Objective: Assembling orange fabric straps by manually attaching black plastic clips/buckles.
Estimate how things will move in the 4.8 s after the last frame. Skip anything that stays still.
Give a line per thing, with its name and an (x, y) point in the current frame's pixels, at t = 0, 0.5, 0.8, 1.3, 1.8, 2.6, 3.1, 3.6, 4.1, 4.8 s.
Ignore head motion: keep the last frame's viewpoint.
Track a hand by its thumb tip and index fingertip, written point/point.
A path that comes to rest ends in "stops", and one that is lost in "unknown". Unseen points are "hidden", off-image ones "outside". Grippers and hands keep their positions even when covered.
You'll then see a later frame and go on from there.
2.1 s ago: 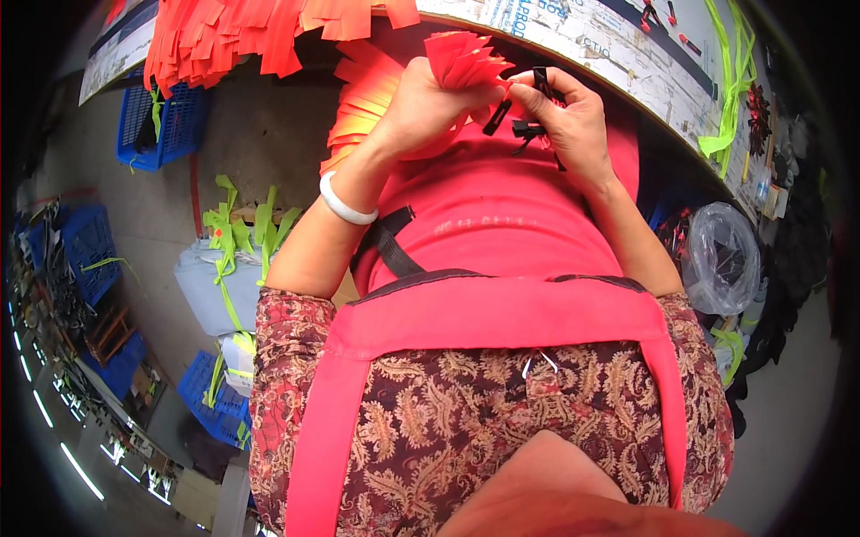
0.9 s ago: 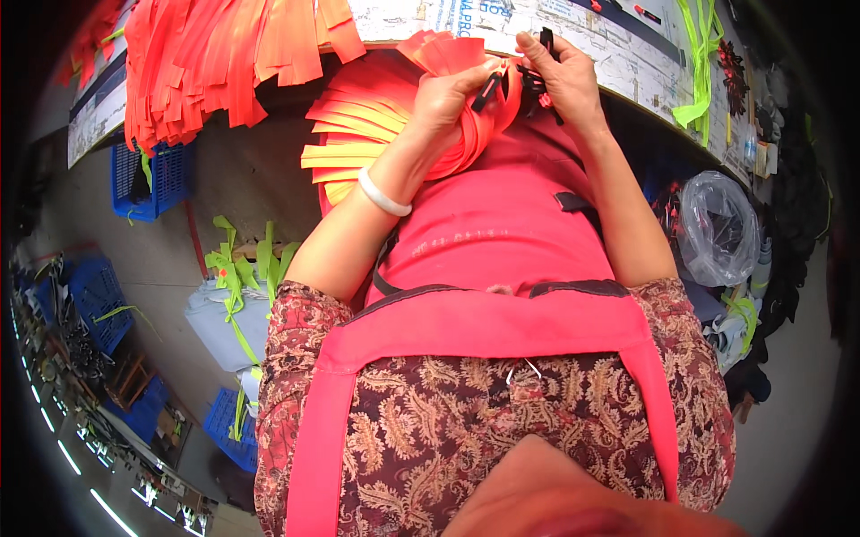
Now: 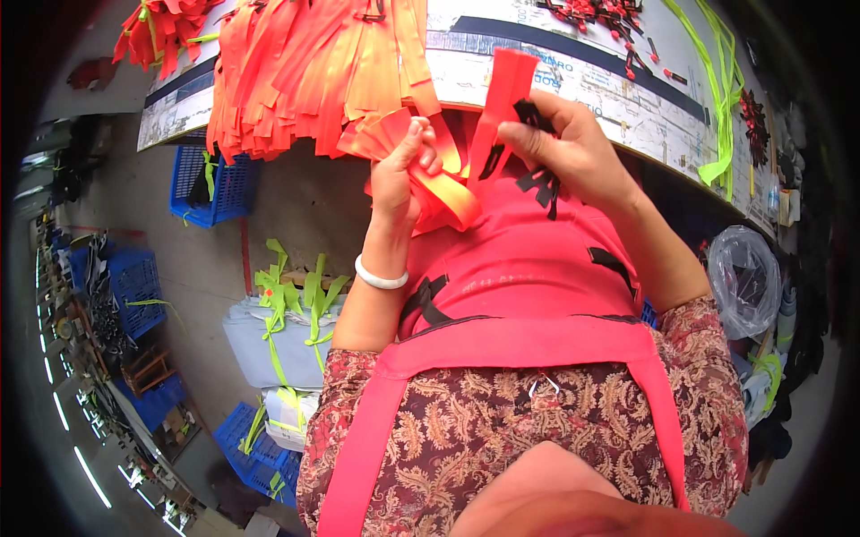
bundle of orange fabric straps: (419, 168) (382, 199) (421, 165) (426, 161) (462, 186) (454, 166) (436, 170) (442, 175) (442, 177) (443, 183)
bunch of black plastic clips: (540, 168) (436, 49) (495, 146) (519, 168) (526, 190) (522, 201) (547, 180) (550, 183) (538, 205) (534, 207)
orange fabric strap: (494, 121) (411, 73) (413, 76) hidden hidden hidden hidden hidden hidden hidden
orange fabric strap: hidden hidden (455, 219) (478, 201) (465, 238) (471, 228) (465, 227) (476, 227) (467, 238) (472, 238)
black plastic clip: (492, 162) (409, 16) hidden hidden hidden hidden hidden hidden hidden hidden
black plastic clip: hidden hidden hidden hidden hidden hidden (498, 155) (519, 170) (515, 191) (515, 198)
left hand: (413, 128)/(423, 124) (385, 159)/(397, 154) (463, 160)/(464, 149) (459, 153)/(455, 140) (496, 180)/(490, 161) (493, 164)/(489, 151) (477, 160)/(474, 157) (490, 176)/(493, 165) (487, 186)/(486, 176) (489, 187)/(491, 174)
right hand: (504, 129)/(495, 123) (415, 16)/(419, 20) (457, 130)/(452, 123) (490, 144)/(493, 144) (495, 167)/(499, 176) (495, 169)/(502, 166) (518, 144)/(497, 147) (528, 132)/(500, 134) (508, 168)/(499, 166) (504, 164)/(496, 165)

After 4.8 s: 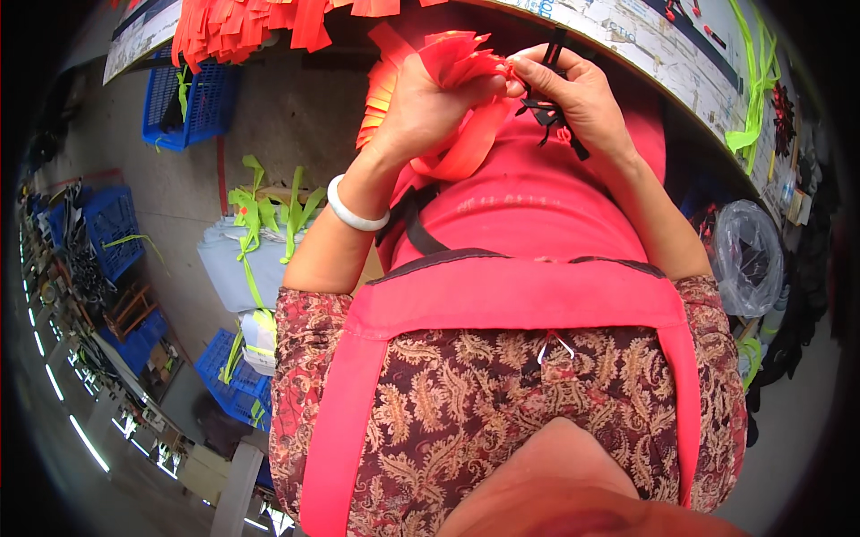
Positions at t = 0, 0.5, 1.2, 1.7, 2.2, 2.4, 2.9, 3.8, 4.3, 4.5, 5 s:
bundle of orange fabric straps: (443, 74) (447, 75) (422, 51) (420, 43) (424, 48) (425, 50) (432, 50) (435, 70) (443, 82) (445, 74) (464, 73)
bunch of black plastic clips: (551, 115) (550, 114) (579, 112) (556, 110) (557, 121) (557, 123) (567, 122) (530, 115) (529, 131) (528, 125) (537, 121)
orange fabric strap: (473, 141) (474, 143) (456, 117) (471, 118) (465, 130) (464, 132) (470, 134) (472, 126) (473, 138) (474, 133) (478, 140)
black plastic clip: (529, 102) (531, 105) (508, 74) (501, 84) (494, 94) (495, 96) (496, 105) (505, 94) (504, 107) (508, 101) (516, 101)
left hand: (500, 83)/(503, 70) (505, 86)/(506, 73) (477, 54)/(474, 34) (480, 49)/(483, 44) (484, 57)/(484, 56) (484, 61)/(486, 54) (489, 69)/(488, 65) (489, 84)/(494, 62) (488, 87)/(499, 72) (492, 83)/(496, 73) (500, 82)/(508, 67)
right hand: (522, 61)/(510, 64) (516, 68)/(514, 72) (535, 56)/(533, 73) (525, 57)/(512, 54) (516, 70)/(512, 70) (517, 74)/(516, 75) (517, 80)/(518, 82) (501, 79)/(507, 63) (501, 89)/(505, 74) (501, 82)/(506, 70) (512, 79)/(515, 73)

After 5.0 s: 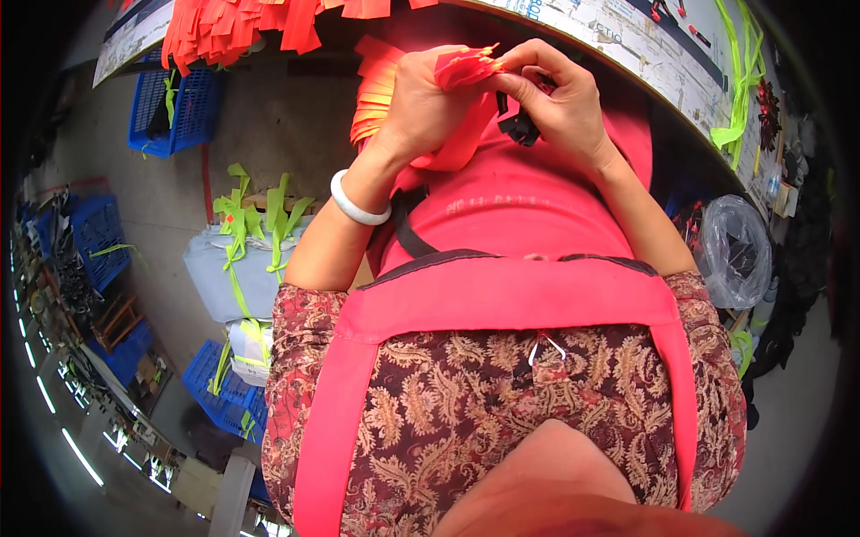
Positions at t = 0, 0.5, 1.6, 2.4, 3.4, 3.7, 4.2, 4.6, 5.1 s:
bundle of orange fabric straps: (450, 75) (443, 61) (456, 92) (474, 40) (461, 44) (458, 44) (449, 39) (464, 50) (452, 49)
bunch of black plastic clips: (523, 121) (524, 113) (547, 52) (570, 114) (567, 99) (551, 109) (561, 112) (542, 105) (547, 120)
orange fabric strap: (464, 141) (470, 133) (529, 101) (513, 105) (530, 81) (508, 98) (488, 103) stops
black plastic clip: (501, 102) (504, 96) (538, 51) (532, 81) (549, 73) (518, 89) (533, 90) (522, 89) (510, 88)
left hand: (486, 83)/(493, 69) (486, 73)/(486, 57) (536, 41)/(547, 39) (544, 47)/(542, 40) (537, 55)/(531, 45) (521, 44)/(520, 42) (518, 49)/(514, 49) (528, 61)/(522, 47) (515, 54)/(510, 48)
right hand: (498, 80)/(501, 74) (496, 73)/(497, 68) (543, 25)/(553, 29) (550, 63)/(548, 69) (554, 43)/(549, 49) (527, 59)/(527, 62) (533, 55)/(530, 67) (532, 48)/(532, 54) (514, 71)/(516, 75)

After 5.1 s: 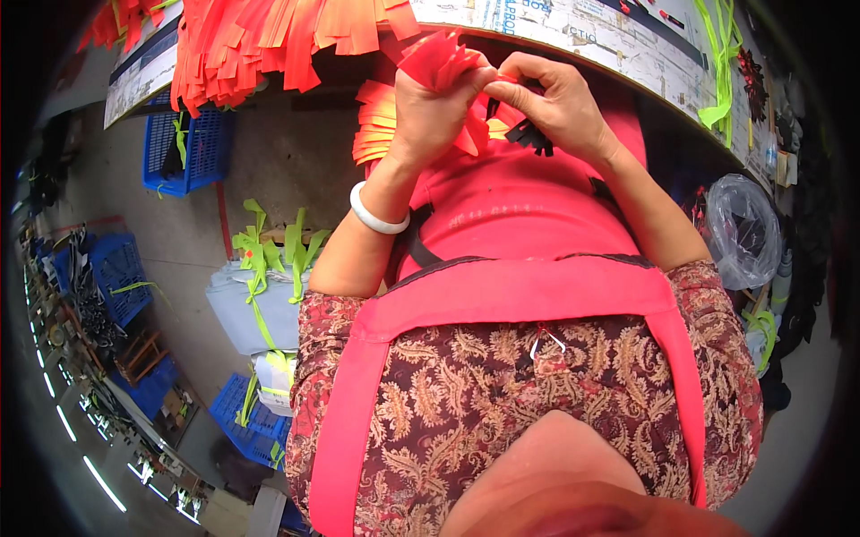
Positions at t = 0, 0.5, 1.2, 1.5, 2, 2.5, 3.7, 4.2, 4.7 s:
bundle of orange fabric straps: (433, 78) (417, 72) (317, 109) (296, 117) (411, 52) (426, 62) (419, 82) (435, 88) (429, 95)
bunch of black plastic clips: (531, 133) (529, 129) (486, 55) outside (508, 143) (506, 72) (524, 134) (499, 119) (542, 122)
orange fabric strap: (478, 121) (489, 100) (429, 29) outside hidden hidden hidden hidden hidden
orange fabric strap: hidden hidden hidden hidden hidden hidden (443, 134) (446, 159) (442, 161)
left hand: (491, 73)/(486, 68) (479, 66)/(477, 65) (313, 75)/(323, 74) (304, 80)/(312, 82) (444, 36)/(458, 29) (457, 65)/(467, 64) (465, 86)/(459, 73) (474, 104)/(476, 98) (472, 109)/(473, 106)
right hand: (492, 91)/(496, 93) (488, 79)/(486, 75) (420, 7)/(422, 19) outside (434, 135)/(433, 128) (459, 29)/(446, 15) (476, 85)/(477, 90) (466, 67)/(462, 68) (494, 79)/(486, 95)

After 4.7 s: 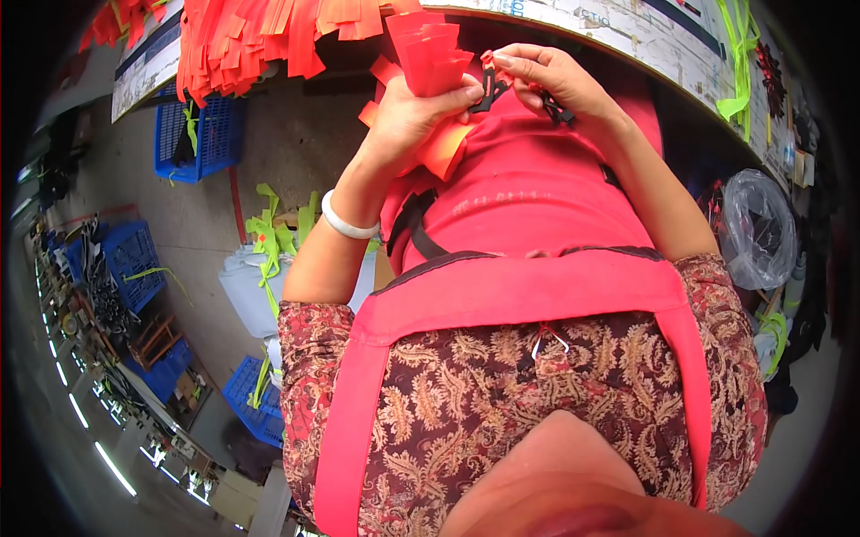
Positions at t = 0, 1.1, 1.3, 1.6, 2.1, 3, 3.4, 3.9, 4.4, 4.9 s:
bundle of orange fabric straps: (433, 78) (408, 59) (428, 66) (434, 70) (442, 74) (406, 47) (397, 51) (410, 56) (418, 61) (421, 64)
bunch of black plastic clips: (551, 105) (556, 109) (554, 116) (554, 120) (548, 124) (535, 90) (552, 103) (552, 116) (557, 110) (528, 119)
orange fabric strap: (447, 145) (450, 115) (465, 126) (464, 131) (468, 134) (450, 85) (440, 91) (446, 98) (449, 106) (466, 76)
black plastic clip: (488, 83) (502, 75) (514, 102) (514, 106) (518, 107) (488, 86) (467, 92) (481, 101) (487, 113) (494, 105)
left hand: (477, 92)/(479, 89) (460, 71)/(460, 61) (477, 80)/(480, 69) (477, 81)/(484, 76) (483, 89)/(484, 72) (462, 55)/(463, 41) (445, 52)/(453, 44) (460, 61)/(464, 54) (466, 76)/(467, 70) (476, 78)/(473, 59)
right hand: (499, 60)/(492, 77) (505, 51)/(498, 64) (501, 58)/(494, 64) (502, 60)/(492, 70) (492, 68)/(492, 78) (487, 38)/(479, 38) (498, 44)/(485, 51) (492, 70)/(490, 71) (488, 76)/(485, 82) (482, 69)/(479, 61)

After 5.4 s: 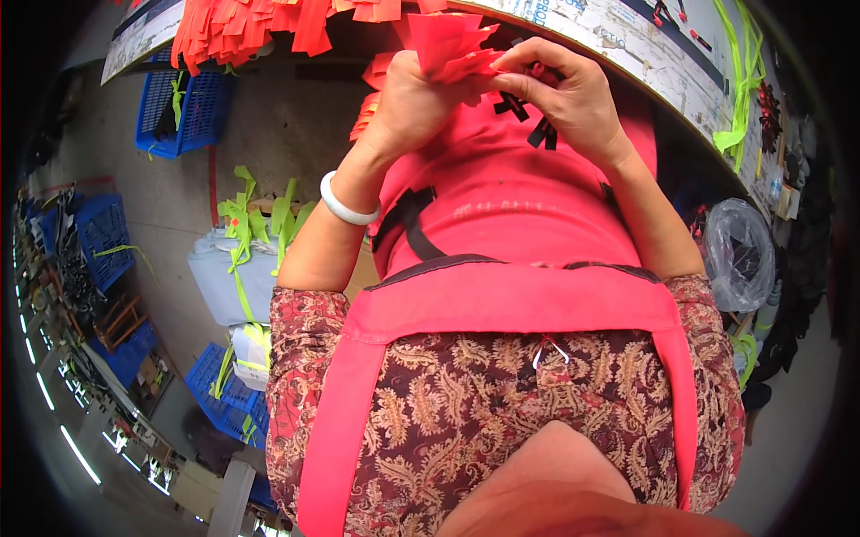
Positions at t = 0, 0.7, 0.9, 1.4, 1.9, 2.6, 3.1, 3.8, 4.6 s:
bundle of orange fabric straps: (443, 60) (447, 64) (455, 65) (458, 64) (442, 60) (355, 56) (354, 65) (388, 66) (403, 48)
bunch of black plastic clips: (542, 124) (536, 130) (533, 135) (534, 136) (536, 135) (490, 108) outside (525, 76) (525, 106)
orange fabric strap: (484, 75) (485, 79) (487, 82) (488, 77) (482, 82) (429, 63) outside hidden hidden
left hand: (482, 78)/(489, 63) (477, 78)/(494, 62) (481, 84)/(499, 68) (492, 80)/(501, 64) (486, 82)/(490, 68) (401, 38)/(403, 34) (388, 49)/(388, 45) (397, 36)/(422, 39) (456, 59)/(452, 41)
right hand: (499, 86)/(501, 73) (497, 88)/(503, 69) (499, 90)/(504, 71) (500, 90)/(502, 73) (502, 86)/(502, 78) (433, 84)/(431, 67) unknown

